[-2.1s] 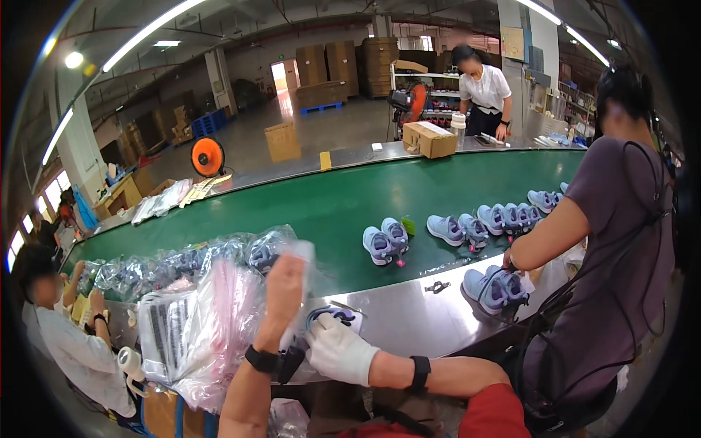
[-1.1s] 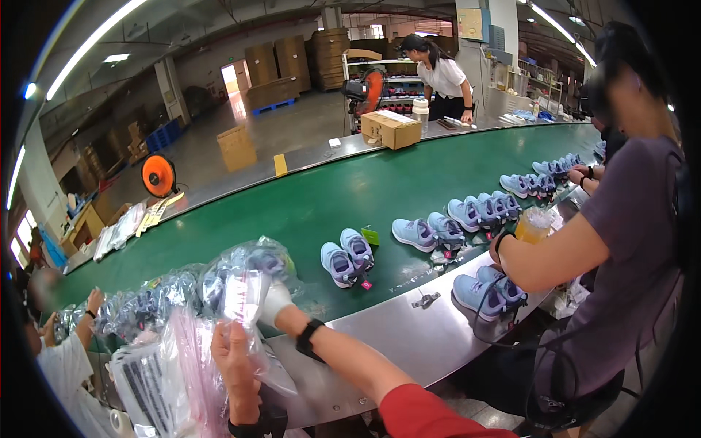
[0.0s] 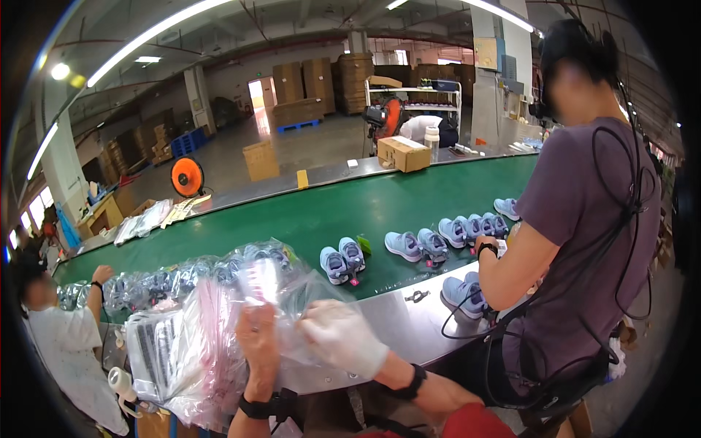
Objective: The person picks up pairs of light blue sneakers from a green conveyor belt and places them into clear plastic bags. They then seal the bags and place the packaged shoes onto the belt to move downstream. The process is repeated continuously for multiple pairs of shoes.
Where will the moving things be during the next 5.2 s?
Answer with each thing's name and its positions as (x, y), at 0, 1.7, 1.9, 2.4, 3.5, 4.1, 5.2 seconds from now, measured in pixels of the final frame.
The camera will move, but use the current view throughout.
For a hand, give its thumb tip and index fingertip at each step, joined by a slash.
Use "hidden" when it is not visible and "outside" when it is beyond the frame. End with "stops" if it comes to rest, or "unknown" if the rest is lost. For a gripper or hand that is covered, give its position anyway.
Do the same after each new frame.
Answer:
light blue sneaker pair: (342, 261) (351, 297) (363, 301) (380, 287) (338, 314) hidden hidden
bunch of clear zip bags: (274, 301) (289, 282) (316, 285) (294, 281) (326, 311) (357, 304) (335, 272)
clear plastic bag: (301, 307) (316, 305) (317, 294) (312, 302) (347, 305) (361, 307) (340, 270)
left hand: (269, 312)/(269, 313) (282, 282)/(283, 280) (340, 290)/(337, 295) (273, 262)/(278, 268) (346, 334)/(346, 331) (397, 307)/(387, 308) (357, 303)/(344, 309)
right hand: (312, 329)/(313, 322) (383, 296)/(378, 290) (350, 335)/(361, 322) (415, 291)/(395, 288) (337, 326)/(341, 317) (301, 340)/(291, 329) (293, 307)/(291, 295)

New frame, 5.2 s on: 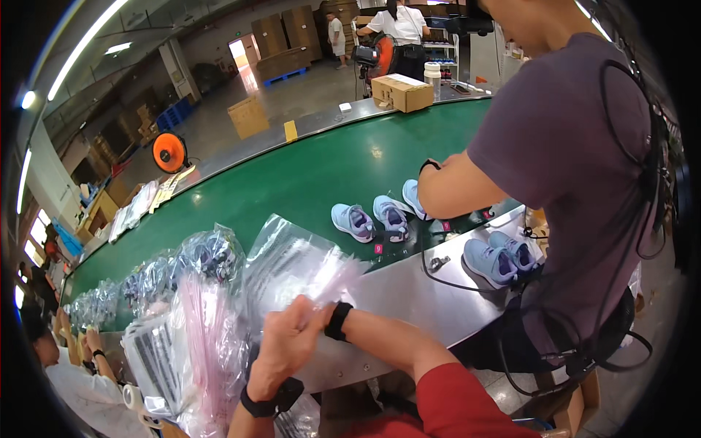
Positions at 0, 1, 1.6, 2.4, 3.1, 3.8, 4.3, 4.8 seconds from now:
light blue sneaker pair: (371, 220) (371, 220) (371, 220) (338, 230) (338, 253) (338, 340) (331, 352) (325, 361)
bunch of clear zip bags: (298, 274) (289, 291) (315, 299) (263, 303) (256, 300) (324, 287) (322, 325) (333, 314)
clear plastic bag: (298, 279) (237, 254) stops
clear plastic bag: hidden hidden (330, 304) (282, 305) (277, 313) (325, 313) (321, 329) (335, 341)
left hand: (326, 311)/(312, 319) (259, 299)/(263, 294) (337, 353)/(335, 359) (243, 312)/(248, 328) (238, 298)/(246, 306) (329, 275)/(321, 284) (367, 338)/(355, 338) (333, 290)/(324, 291)
right hand: (270, 300)/(267, 284) (298, 323)/(298, 322) (298, 341)/(301, 323) (334, 260)/(342, 236) (405, 224)/(358, 229) (333, 377)/(329, 365) (324, 371)/(314, 361) (307, 389)/(296, 377)

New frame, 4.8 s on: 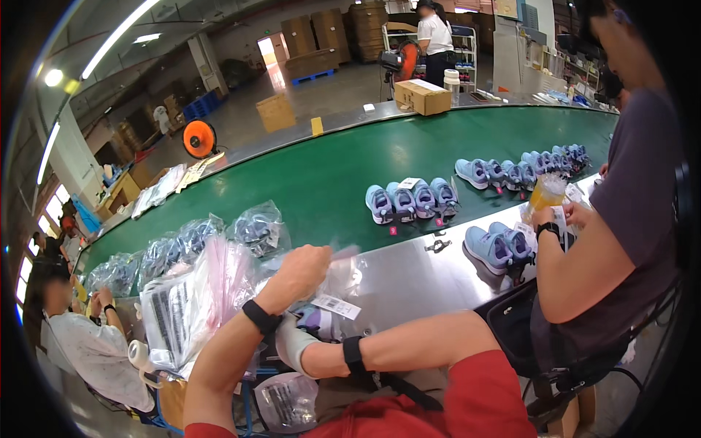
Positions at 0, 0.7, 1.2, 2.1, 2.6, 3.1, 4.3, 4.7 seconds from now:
light blue sneaker pair: (315, 320) (335, 258) (306, 210) (224, 222) stops
light blue sneaker pair: (390, 203) (390, 203) (390, 203) (390, 203) (390, 203) (373, 204) (369, 291) (345, 264)
bunch of clear zip bags: (326, 279) (332, 249) (294, 258) (337, 249) (305, 268) (310, 253) (346, 235) (362, 257)
clear plastic bag: (326, 304) (335, 254) (306, 213) (226, 217) stops
clear plastic bag: hidden hidden hidden (362, 255) (326, 270) (334, 234) (371, 264) (386, 251)
left hand: (329, 258)/(321, 259) (330, 287)/(325, 296) (272, 244)/(276, 244) (334, 273)/(339, 280) (294, 268)/(295, 281) (279, 260)/(281, 273) (358, 217)/(353, 227) (342, 281)/(337, 294)
right hand: (297, 347)/(290, 335) (311, 260)/(315, 246) (313, 255)/(318, 253) (314, 291)/(316, 273) (321, 296)/(325, 284) (361, 233)/(374, 222) (353, 338)/(349, 328) (352, 282)/(353, 275)

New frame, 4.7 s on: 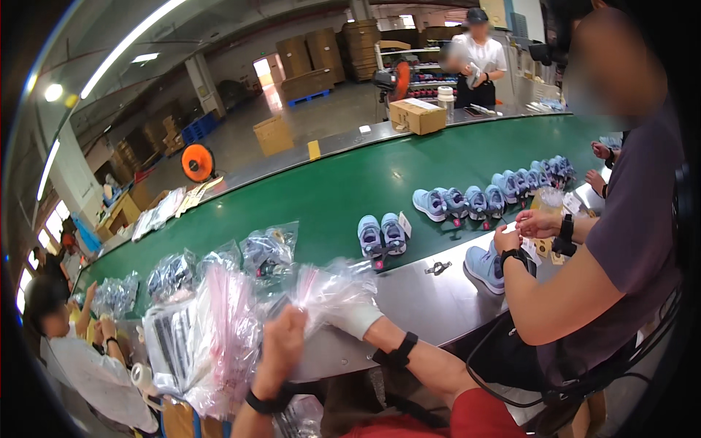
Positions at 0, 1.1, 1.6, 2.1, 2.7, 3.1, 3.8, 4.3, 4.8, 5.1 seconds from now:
light blue sneaker pair: (302, 301) (250, 238) stops
light blue sneaker pair: (381, 235) (381, 235) (381, 235) (381, 235) (358, 238) (345, 242) (352, 307) (335, 291) (313, 251) (303, 233)
bunch of clear zip bags: (323, 293) (291, 275) (298, 286) (325, 293) (291, 296) (286, 301) (317, 255) (334, 289) (318, 251) (303, 246)
clear plastic bag: (334, 293) (250, 236) stops
clear plastic bag: hidden hidden (324, 289) (339, 291) (309, 297) (308, 300) (335, 288) (347, 282) (324, 236) (303, 227)
left hand: (305, 314)/(303, 323) (277, 284)/(282, 285) (256, 291)/(261, 288) (310, 326)/(314, 332) (272, 300)/(275, 304) (268, 295)/(271, 296) (320, 246)/(322, 251) (353, 327)/(352, 327) (344, 299)/(341, 308) (327, 277)/(320, 286)
right hand: (324, 311)/(326, 304) (319, 284)/(319, 284) (369, 283)/(379, 277) (314, 305)/(313, 293) (340, 263)/(354, 250) (358, 241)/(357, 250) (343, 356)/(346, 339) (333, 302)/(335, 294) (312, 266)/(313, 257) (297, 258)/(298, 250)

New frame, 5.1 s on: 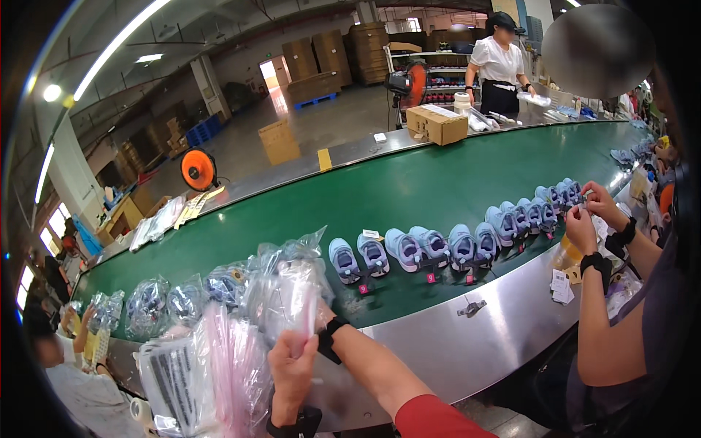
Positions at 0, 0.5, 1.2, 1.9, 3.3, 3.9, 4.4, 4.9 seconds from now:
light blue sneaker pair: (294, 274) (227, 305) stops
light blue sneaker pair: (358, 257) (358, 257) (358, 257) (336, 257) (334, 385) (311, 326) (299, 287) (266, 267)
bunch of clear zip bags: (287, 304) (304, 335) (339, 352) (281, 354) (301, 328) (306, 350) (291, 315) (289, 341)
clear plastic bag: (294, 266) (226, 303) stops
clear plastic bag: hidden hidden (352, 372) (289, 363) (314, 372) (323, 359) (300, 279) (268, 266)
left hand: (315, 340)/(306, 350) (299, 347)/(305, 346) (356, 413)/(359, 419) (262, 384)/(264, 392) (329, 324)/(328, 324) (312, 372)/(315, 369) (320, 357)/(313, 362) (280, 346)/(283, 343)
right hand: (288, 296)/(289, 287) (335, 362)/(325, 353) (330, 375)/(323, 366) (323, 272)/(332, 250) (336, 420)/(337, 409) (317, 378)/(313, 363) (297, 299)/(297, 288) (307, 347)/(304, 351)

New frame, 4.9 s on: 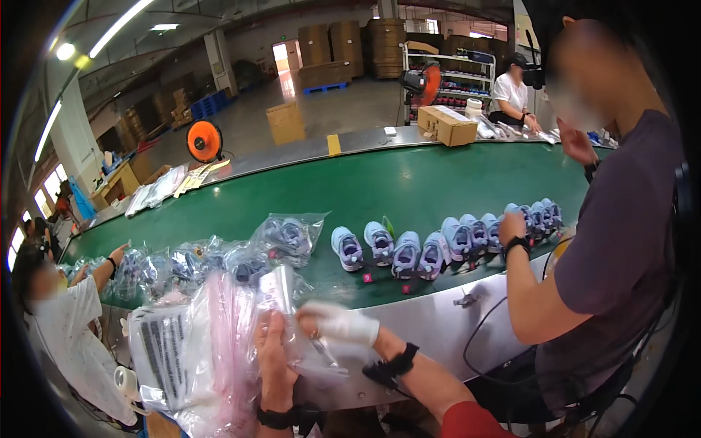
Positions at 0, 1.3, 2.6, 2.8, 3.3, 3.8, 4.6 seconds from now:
light blue sneaker pair: (363, 245) (363, 245) (373, 343) (367, 325) (357, 287) (318, 246) (309, 267)
bunch of clear zip bags: (287, 312) (298, 313) (327, 287) (370, 314) (325, 300) (317, 285) (309, 334)
clear plastic bag: hidden (315, 313) (354, 321) (378, 325) (353, 291) (322, 244) (308, 262)
left hand: (278, 316)/(281, 314) (272, 327)/(277, 339) (340, 273)/(339, 284) (412, 329)/(399, 334) (340, 305)/(338, 307) (310, 296)/(314, 306) (288, 336)/(295, 342)
right hand: (304, 320)/(299, 325) (338, 259)/(338, 253) (353, 391)/(358, 374) (346, 370)/(343, 360) (341, 308)/(340, 297) (303, 283)/(303, 270) (353, 351)/(351, 339)

